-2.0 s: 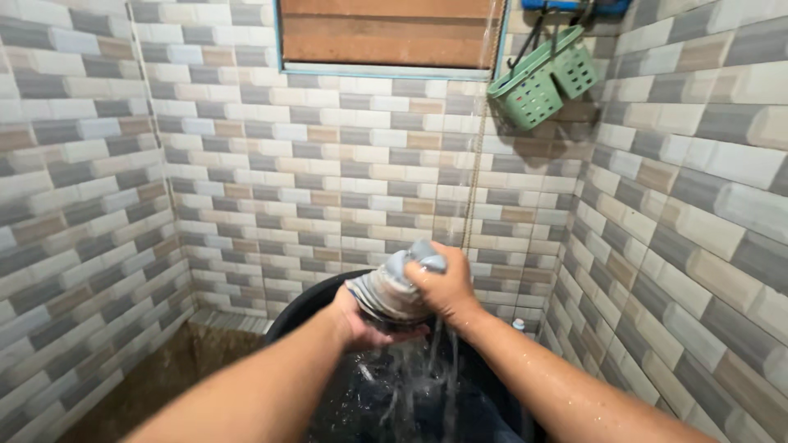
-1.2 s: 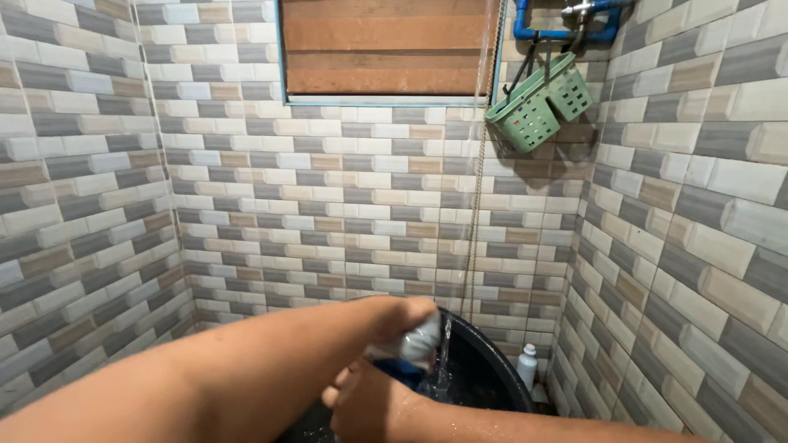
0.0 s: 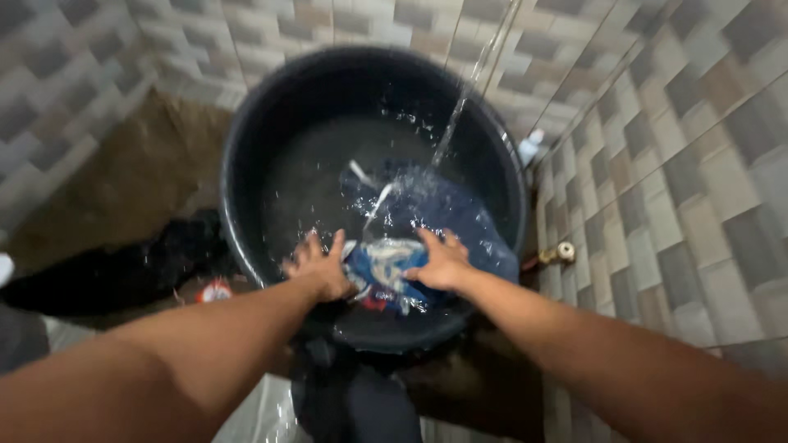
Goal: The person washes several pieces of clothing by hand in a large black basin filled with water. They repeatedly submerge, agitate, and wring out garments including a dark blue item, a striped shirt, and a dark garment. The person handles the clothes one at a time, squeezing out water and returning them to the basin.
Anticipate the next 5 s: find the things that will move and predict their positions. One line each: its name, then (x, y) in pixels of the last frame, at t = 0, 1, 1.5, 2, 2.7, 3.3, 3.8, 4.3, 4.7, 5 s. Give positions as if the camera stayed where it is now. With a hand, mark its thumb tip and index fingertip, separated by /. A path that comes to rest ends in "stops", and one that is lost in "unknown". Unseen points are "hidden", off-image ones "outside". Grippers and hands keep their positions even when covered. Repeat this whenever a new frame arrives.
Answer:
red, blue and gray patterned garment: (388, 271) (360, 278) (391, 248) (422, 92) (399, 66) (390, 94) (393, 150) (385, 197) (363, 271) (373, 275)
left hand: (354, 292)/(339, 241) (351, 267)/(336, 233) (387, 297)/(352, 225) (344, 56)/(331, 44) (388, 38)/(404, 36) (459, 72)/(472, 77) (452, 111)/(464, 119) (345, 177)/(345, 173) (354, 274)/(338, 238) (364, 276)/(344, 236)
right hand: (404, 278)/(421, 231) (397, 298)/(391, 271) (406, 201)/(393, 196) (517, 78)/(485, 62) outside (384, 183)/(376, 155) (364, 215)/(369, 195) (424, 166)/(414, 186) (383, 296)/(394, 246) (390, 302)/(403, 257)

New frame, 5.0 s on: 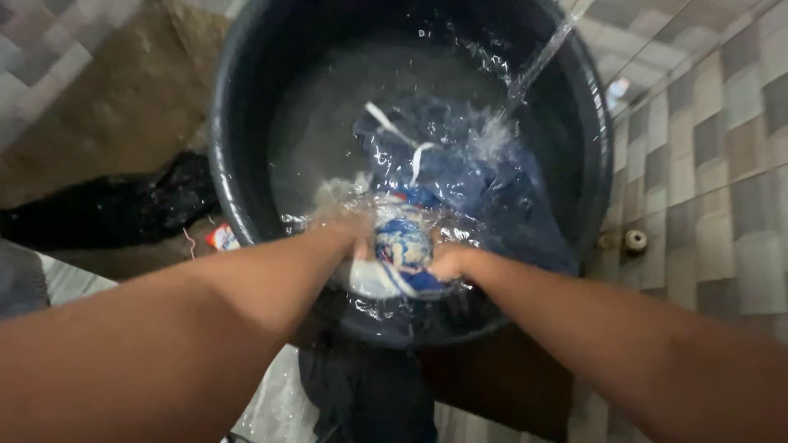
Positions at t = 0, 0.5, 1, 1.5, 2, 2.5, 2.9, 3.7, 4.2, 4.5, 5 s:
red, blue and gray patterned garment: (396, 246) (389, 261) (409, 239) (444, 50) outside outside (429, 51) (459, 158) (389, 240) (387, 232) (393, 234)
left hand: (387, 248)/(367, 195) (387, 232)/(362, 178) (397, 293)/(372, 235) (442, 151)/(410, 109) outside outside outside/(548, 14) (384, 141)/(383, 128) (385, 265)/(373, 214) (385, 255)/(373, 212) (381, 240)/(374, 204)
right hand: (413, 282)/(434, 227) (441, 303)/(433, 270) (438, 262)/(440, 243) (498, 46)/outside outside outside (402, 129)/(474, 81) (538, 126)/(479, 157) (414, 263)/(422, 218) (407, 250)/(418, 216) (403, 253)/(412, 222)

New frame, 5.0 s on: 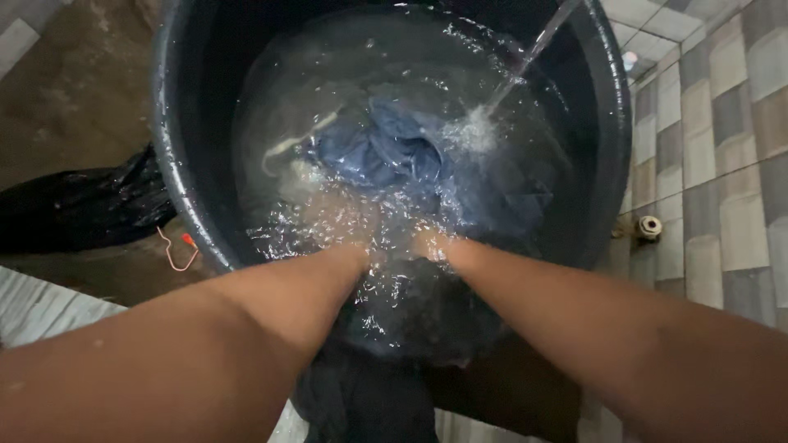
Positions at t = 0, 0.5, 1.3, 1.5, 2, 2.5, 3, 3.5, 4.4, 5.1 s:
red, blue and gray patterned garment: (388, 228) (394, 238) outside outside outside outside outside outside outside outside
dark blue shorts with white drawstring: (412, 166) (412, 166) (412, 166) (412, 166) (412, 166) (412, 166) (412, 166) (422, 185) (406, 229) (431, 168)
left hand: (375, 235)/(366, 197) (385, 257)/(390, 223) outside outside unknown
right hand: (399, 247)/(407, 214) (423, 255)/(432, 222) unknown

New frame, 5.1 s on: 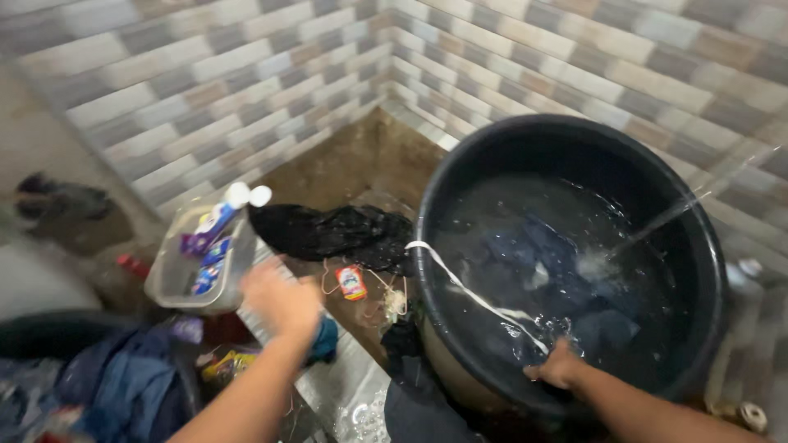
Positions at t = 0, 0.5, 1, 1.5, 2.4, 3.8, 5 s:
dark blue shorts with white drawstring: (560, 289) (558, 294) outside outside outside (523, 303) (691, 255)
left hand: (306, 277)/(278, 255) (478, 281)/(489, 251) (609, 296)/(529, 178) (647, 76)/(624, 66) (762, 194)/(762, 196) (486, 345)/(483, 325) (684, 232)/(638, 210)
right hand: (527, 374)/(557, 340) (571, 311)/(576, 322) outside outside/(764, 184) outside/(787, 103) (531, 363)/(532, 365) (617, 243)/(646, 238)

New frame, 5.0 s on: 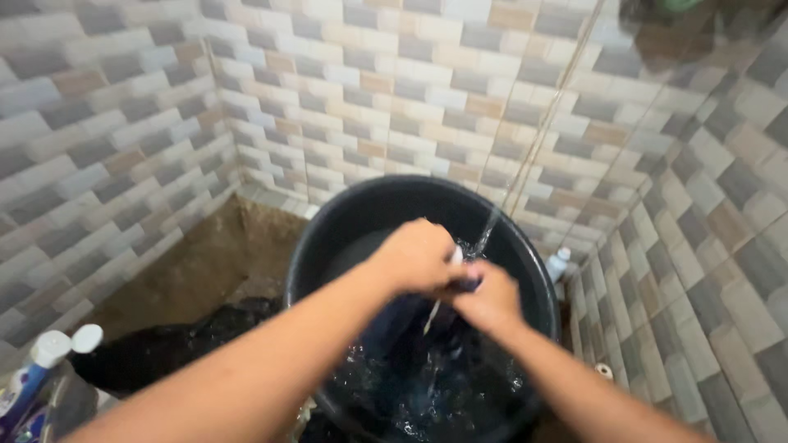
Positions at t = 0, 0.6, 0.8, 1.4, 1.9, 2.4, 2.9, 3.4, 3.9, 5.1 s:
dark blue shorts with white drawstring: (425, 314) (488, 147) (508, 176) (505, 209) (487, 198) (464, 269) (424, 369) (416, 369) (420, 364) (469, 183)
left hand: (467, 273)/(437, 263) (450, 214)/(420, 180) (430, 145)/(419, 131) (474, 155)/(512, 151) (472, 177)/(509, 189) (407, 243)/(407, 227) (405, 409)/(395, 343) (403, 417)/(392, 357) (396, 418)/(395, 361) (408, 116)/(437, 117)
right hand: (434, 294)/(455, 282) (597, 53)/(568, 55) (634, 158)/(596, 162) (574, 200)/(531, 191) (503, 147)/(501, 135) (528, 257)/(529, 264) (451, 408)/(458, 350) (440, 387)/(445, 344) (445, 367)/(443, 342) (539, 209)/(512, 207)

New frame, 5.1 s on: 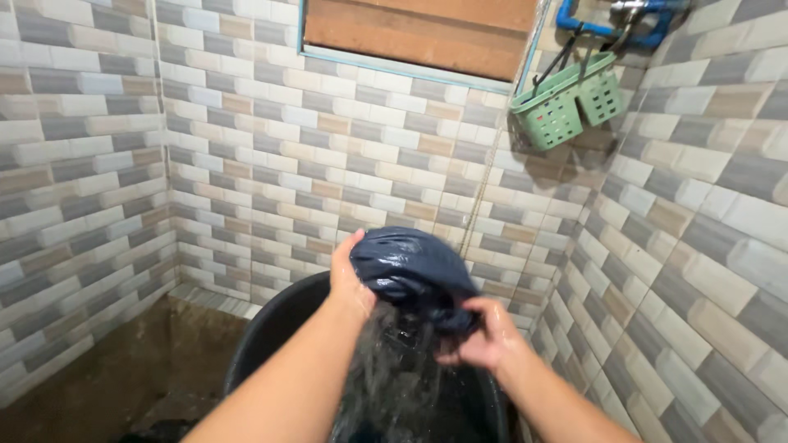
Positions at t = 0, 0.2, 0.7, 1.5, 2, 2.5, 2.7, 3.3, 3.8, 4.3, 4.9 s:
dark blue shorts with white drawstring: (414, 277) (420, 292) (433, 295) (418, 331) outside outside outside outside (398, 407) (425, 278) (430, 348)
left hand: (362, 223)/(385, 224) (401, 221)/(413, 230) (388, 248)/(424, 270) (376, 308)/(404, 327) outside/(318, 426) outside outside outside outside/(339, 416) (355, 277)/(367, 283) (375, 284)/(428, 301)
right hand: (472, 298)/(451, 297) (498, 303)/(439, 316) (484, 240)/(458, 250) (457, 280)/(441, 295) outside/(426, 430) outside outside outside (426, 353)/(419, 345) (527, 229)/(495, 217) (488, 327)/(452, 320)

